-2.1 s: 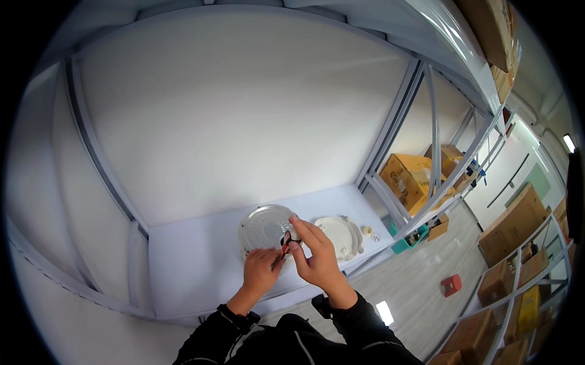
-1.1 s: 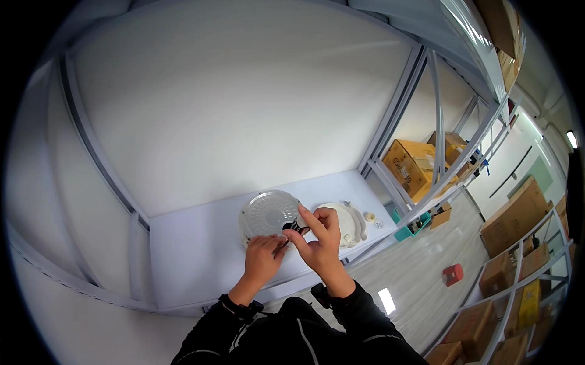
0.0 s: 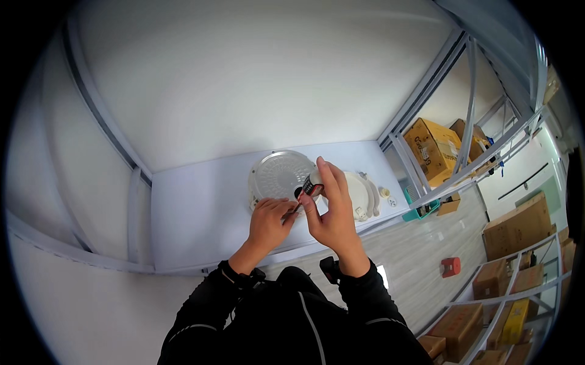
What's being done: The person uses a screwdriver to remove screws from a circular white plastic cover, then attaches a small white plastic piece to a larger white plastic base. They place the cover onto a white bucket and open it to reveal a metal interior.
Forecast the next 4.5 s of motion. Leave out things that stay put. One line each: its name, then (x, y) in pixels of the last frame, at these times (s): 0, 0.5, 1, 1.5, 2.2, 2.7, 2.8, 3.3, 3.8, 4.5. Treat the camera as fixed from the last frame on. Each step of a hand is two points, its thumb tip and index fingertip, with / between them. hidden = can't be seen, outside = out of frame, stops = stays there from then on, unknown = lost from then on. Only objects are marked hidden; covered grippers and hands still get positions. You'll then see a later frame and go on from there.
red and white screwdriver: (307, 192) (329, 189) (410, 187) (407, 179) (366, 195) (379, 216) (382, 213) (408, 208) (417, 214) (422, 214)
round white plastic lid: (355, 195) (355, 195) (355, 195) (355, 195) (344, 197) (347, 204) (350, 202) (366, 181) (388, 186) (394, 191)
curved white plastic handle: (375, 194) (375, 194) (375, 194) (375, 194) (365, 187) (365, 196) (368, 194) (402, 191) (411, 194) (419, 193)
left hand: (294, 214)/(294, 206) (292, 214)/(293, 207) (287, 217)/(288, 207) (347, 209)/(342, 199) (353, 234)/(350, 214) (349, 234)/(353, 220) (349, 229)/(352, 217) (359, 209)/(355, 201) (383, 218)/(380, 211) (389, 223)/(388, 216)
right hand: (304, 195)/(318, 159) (326, 195)/(353, 166) (404, 185)/(429, 172) (401, 185)/(402, 170) (365, 200)/(366, 193) (367, 204)/(366, 197) (371, 201)/(370, 195) (402, 201)/(398, 182) (409, 204)/(407, 182) (420, 197)/(412, 170)

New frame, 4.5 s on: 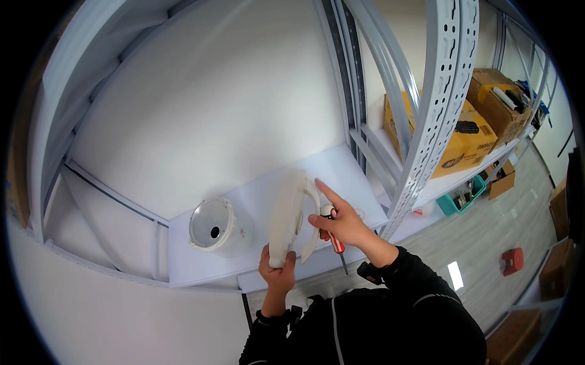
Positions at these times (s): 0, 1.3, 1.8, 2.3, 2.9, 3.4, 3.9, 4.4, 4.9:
red and white screwdriver: (335, 238) (335, 228) (336, 227) (332, 228) (328, 232) (332, 232) (351, 217) (368, 222) (397, 236)
round white plastic lid: (287, 217) (291, 219) (302, 217) (300, 208) (285, 208) (287, 208) (297, 221) stops
left hand: (290, 252)/(284, 244) (300, 262)/(297, 258) (309, 259)/(307, 247) (310, 247)/(302, 236) (286, 241)/(281, 233) (287, 241)/(285, 234) (306, 247)/(309, 234) (320, 247)/(317, 234) (350, 229)/(348, 221)
right hand: (311, 220)/(316, 184) (313, 220)/(310, 182) (317, 214)/(318, 178) (316, 206)/(320, 179) (304, 219)/(314, 186) (307, 221)/(316, 189) (334, 199)/(337, 184) (354, 203)/(355, 193) (385, 222)/(386, 209)

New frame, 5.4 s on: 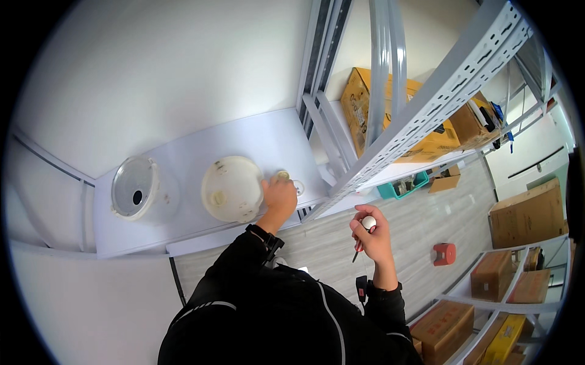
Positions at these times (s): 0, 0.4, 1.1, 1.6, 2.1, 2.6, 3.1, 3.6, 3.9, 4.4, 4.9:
red and white screwdriver: (362, 237) (357, 232) (355, 233) (356, 237) (356, 227) (332, 191) (307, 183) (319, 186) (321, 185) (297, 187) (278, 189)
small metal screw: hidden hidden hidden hidden hidden (268, 192) (252, 200) (260, 199) (264, 201) (254, 207) (248, 200)
left hand: (293, 190)/(288, 188) (290, 191)/(287, 191) (288, 191)/(289, 190) (297, 193)/(298, 194) (302, 188)/(302, 187) (261, 195)/(264, 189) (246, 206)/(250, 198) (253, 204)/(257, 197) (259, 205)/(262, 199) (253, 213)/(253, 197) (252, 212)/(248, 189)
right hand: (351, 223)/(355, 209) (347, 217)/(350, 204) (347, 215)/(351, 204) (348, 217)/(352, 207) (351, 216)/(359, 198) (349, 187)/(360, 168) (328, 178)/(334, 159) (338, 182)/(344, 163) (334, 179)/(346, 162) (300, 186)/(315, 164) (273, 192)/(289, 172)

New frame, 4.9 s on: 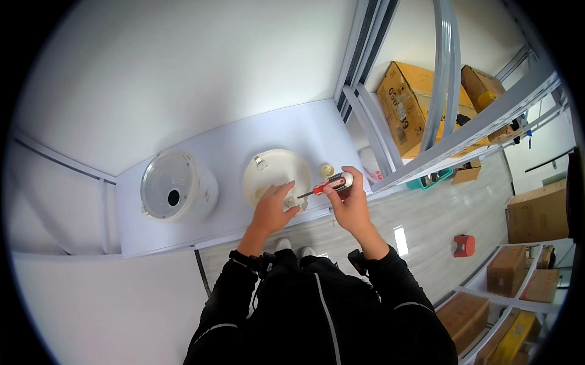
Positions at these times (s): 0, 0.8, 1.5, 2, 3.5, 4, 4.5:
red and white screwdriver: (330, 186) (318, 191) (307, 190) (306, 193) (307, 198) (310, 200) (302, 199)
left hand: (298, 208)/(293, 184) (305, 218)/(298, 188) (303, 219)/(302, 190) stops
right hand: (325, 189)/(341, 168) (314, 195)/(329, 178) (304, 189)/(320, 170) (305, 189)/(319, 176) (308, 196)/(321, 175) (315, 198)/(329, 181) (298, 202)/(311, 185)

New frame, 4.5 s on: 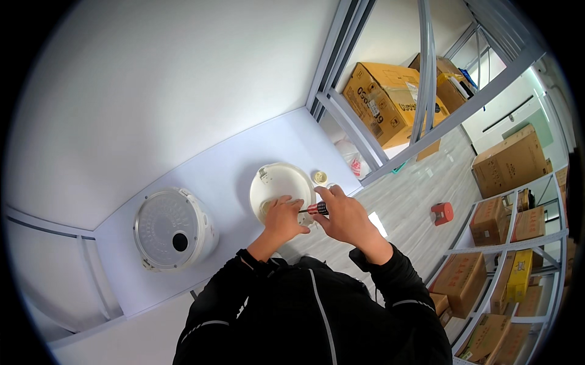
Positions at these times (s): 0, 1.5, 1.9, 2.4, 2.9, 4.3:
red and white screwdriver: (317, 209) (411, 183) (413, 179) (407, 176) (379, 176) (341, 181)
small metal screw: hidden hidden hidden (331, 172) (316, 184) (301, 198)
left hand: (307, 231)/(301, 203) (327, 189)/(324, 190) (322, 188)/(321, 188) (331, 174)/(327, 173) (316, 188)/(311, 186) (301, 206)/(296, 184)
right hand: (314, 213)/(323, 194) (411, 188)/(420, 175) (413, 186)/(421, 171) (408, 183)/(416, 167) (381, 181)/(392, 164) (346, 185)/(350, 164)

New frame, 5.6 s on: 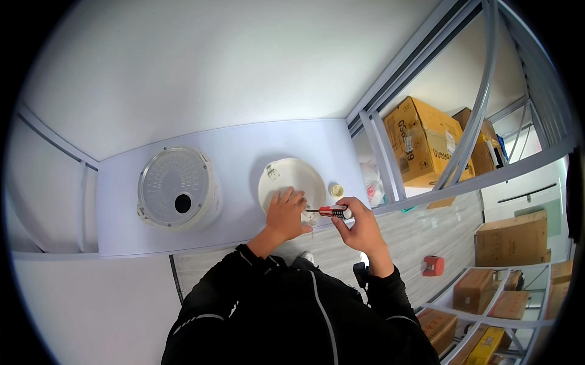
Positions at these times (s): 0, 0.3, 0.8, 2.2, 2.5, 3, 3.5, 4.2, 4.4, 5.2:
red and white screwdriver: (331, 211) (329, 211) (325, 206) (323, 209) (323, 207) (324, 209) (323, 211) (364, 203) (368, 205) (402, 216)
round white plastic lid: (292, 191) (292, 190) (292, 191) (293, 190) (292, 190) (293, 189) (293, 189) (294, 186) (297, 187) (326, 191)
left hand: (309, 229)/(303, 202) (309, 229)/(303, 202) (310, 230)/(304, 202) (307, 230)/(304, 203) (307, 230)/(303, 203) (307, 231)/(304, 203) (306, 231)/(305, 203) (305, 218)/(294, 199) (306, 213)/(293, 196) (343, 212)/(342, 205)
right hand: (335, 219)/(340, 203) (333, 219)/(339, 203) (320, 208)/(337, 188) (325, 210)/(337, 189) (329, 212)/(339, 194) (329, 210)/(341, 197) (323, 214)/(328, 200) (364, 207)/(375, 196) (368, 208)/(380, 197) (400, 221)/(409, 209)

